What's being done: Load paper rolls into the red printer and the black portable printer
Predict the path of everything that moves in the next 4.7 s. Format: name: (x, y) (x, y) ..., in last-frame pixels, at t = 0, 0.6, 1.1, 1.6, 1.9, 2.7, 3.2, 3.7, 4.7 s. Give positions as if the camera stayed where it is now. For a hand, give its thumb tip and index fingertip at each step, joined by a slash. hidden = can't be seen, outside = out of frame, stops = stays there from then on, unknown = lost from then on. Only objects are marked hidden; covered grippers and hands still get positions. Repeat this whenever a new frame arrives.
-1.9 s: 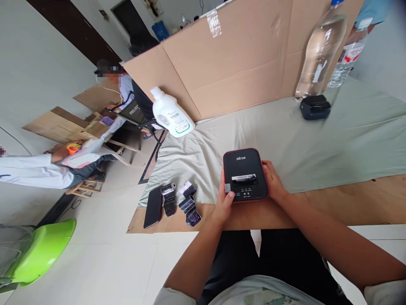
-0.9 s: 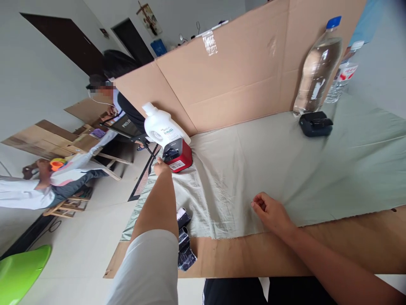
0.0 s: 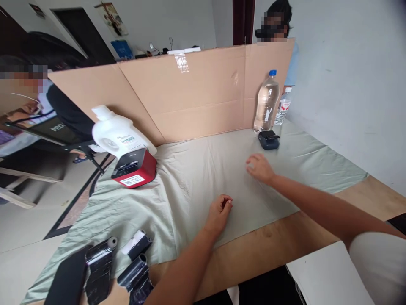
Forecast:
black portable printer: (269, 140) (263, 142) (207, 192) (218, 197) (221, 196) (224, 197) (224, 207) stops
black printed paper roll: hidden hidden hidden hidden hidden hidden (225, 200) (225, 199) (207, 226)
left hand: (232, 199)/(231, 202) (231, 202)/(232, 201) (204, 188)/(196, 180) (221, 197)/(208, 178) (212, 194)/(211, 179) (216, 196)/(214, 183) (213, 191)/(213, 197) (223, 203)/(226, 199) (205, 220)/(204, 210)
right hand: (247, 168)/(246, 166) (259, 148)/(269, 139) (210, 211)/(212, 187) (218, 194)/(225, 172) (222, 195)/(225, 172) (232, 181)/(229, 176) (228, 179)/(235, 189) (227, 181)/(230, 188) (226, 181)/(230, 189)

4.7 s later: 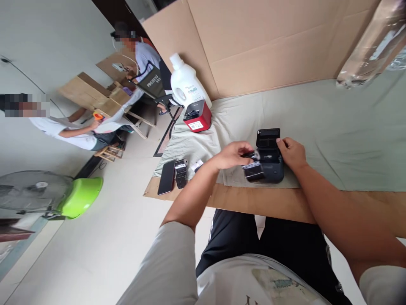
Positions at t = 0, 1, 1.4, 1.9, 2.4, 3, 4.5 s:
white paper roll with black tail: (198, 166) (198, 166) (200, 164) (253, 173) (271, 157) (273, 157) hidden
black printed paper roll: (252, 164) (189, 183) (186, 179) (182, 173) stops
left hand: (251, 161)/(250, 154) (194, 173)/(196, 170) (202, 167)/(204, 161) (249, 175)/(257, 168) (264, 160)/(271, 155) (269, 159)/(272, 158) (261, 154)/(256, 143)
right hand: (277, 137)/(278, 148) (276, 137)/(278, 147) (276, 138)/(277, 147) (276, 138)/(277, 147) (275, 139)/(274, 147) (275, 139)/(274, 147) (267, 152)/(267, 144)

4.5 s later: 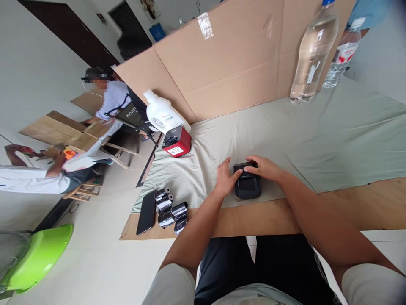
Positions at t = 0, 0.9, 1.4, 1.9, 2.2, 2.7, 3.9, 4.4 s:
red printer with black lid: (177, 141) (177, 141) (177, 141) (177, 141) (177, 138) (187, 142) (239, 165) (242, 169)
black portable printer: (247, 180) (238, 177) (245, 153) (316, 110) stops
left hand: (239, 171)/(233, 161) (230, 169)/(227, 162) (235, 169)/(229, 160) (255, 201)/(254, 182) (192, 140)/(176, 132) (188, 141)/(171, 136) (216, 164)/(225, 156) (224, 181)/(224, 165)
right hand: (243, 169)/(243, 160) (241, 165)/(238, 161) (255, 144)/(252, 149) (323, 108)/(332, 112) (300, 153)/(305, 143) (297, 155)/(303, 144) (254, 156)/(252, 145) (241, 185)/(242, 177)

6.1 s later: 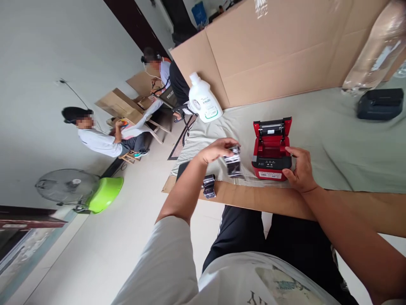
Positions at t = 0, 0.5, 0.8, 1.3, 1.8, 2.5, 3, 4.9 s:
red printer with black lid: (272, 154) (271, 152) (271, 153) (270, 153) (271, 149) (268, 149) (270, 152) (212, 124)
black printed paper roll: (196, 166) (196, 167) (196, 168) (196, 153) (271, 155) (272, 151) hidden hidden
black printed paper roll: (232, 160) (203, 166) (217, 160) stops
left hand: (233, 156)/(238, 146) (204, 161)/(204, 154) (195, 168)/(199, 162) (195, 154)/(200, 148) (269, 155)/(274, 146) (277, 140)/(281, 139) (266, 155)/(267, 149) (203, 119)/(201, 118)
right hand: (281, 170)/(286, 149) (281, 169)/(285, 150) (281, 168)/(284, 151) (280, 167)/(282, 152) (272, 170)/(278, 156) (271, 170)/(271, 164) (272, 170)/(272, 164) (271, 168)/(268, 163)

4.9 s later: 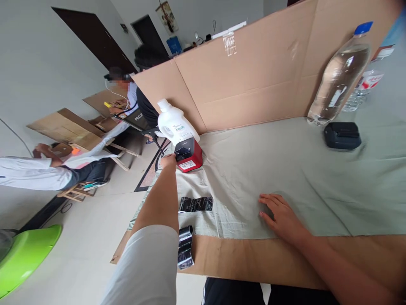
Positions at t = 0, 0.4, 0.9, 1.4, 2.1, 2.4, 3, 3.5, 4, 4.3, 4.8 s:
black portable printer: (342, 136) (342, 136) (340, 130) (281, 157) (259, 188) (263, 188) (269, 197) (259, 203) stops
white paper roll with black tail: hidden hidden hidden hidden hidden hidden (270, 187) (270, 187) (257, 194) (253, 191) (185, 210)
left hand: (177, 151)/(174, 150) (238, 172)/(240, 168) (257, 191)/(258, 188) (258, 187)/(256, 179) (252, 185)/(252, 175) (252, 186)/(254, 179) (256, 195)/(258, 187) (245, 182)/(245, 195) (251, 194)/(253, 191) (248, 191)/(247, 189) (184, 213)/(184, 206)
right hand: (263, 211)/(258, 203) (261, 220)/(258, 214) (319, 138)/(342, 126) (279, 169)/(289, 151) (262, 188)/(266, 168) (266, 187)/(266, 168) (276, 175)/(273, 180) (270, 178)/(263, 180) (269, 178)/(265, 179) (271, 179)/(265, 180) (267, 179)/(265, 181)

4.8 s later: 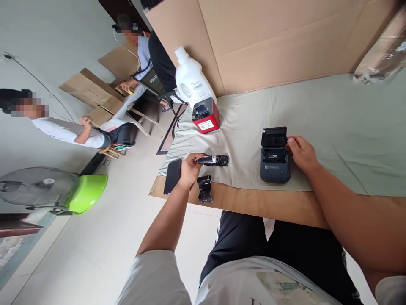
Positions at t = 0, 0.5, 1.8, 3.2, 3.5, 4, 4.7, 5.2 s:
black portable printer: (275, 158) (275, 158) (277, 159) (274, 162) (263, 152) (349, 99) (385, 94) (385, 94)
white paper roll with black tail: (204, 160) (206, 170) stops
black printed paper roll: (219, 160) (219, 160) (273, 164) (267, 174) (258, 158) hidden hidden hidden
left hand: (203, 162)/(204, 158) (195, 160)/(196, 156) (276, 156)/(277, 156) (267, 156)/(259, 144) (254, 146)/(246, 140) (278, 179)/(281, 165) (239, 134)/(233, 131) (218, 111)/(192, 105)
right hand: (288, 137)/(284, 142) (289, 137)/(284, 141) (289, 137)/(282, 141) (274, 155)/(273, 144) (270, 154)/(267, 145) (356, 97)/(348, 102) (346, 150)/(351, 137) (348, 158)/(351, 147)

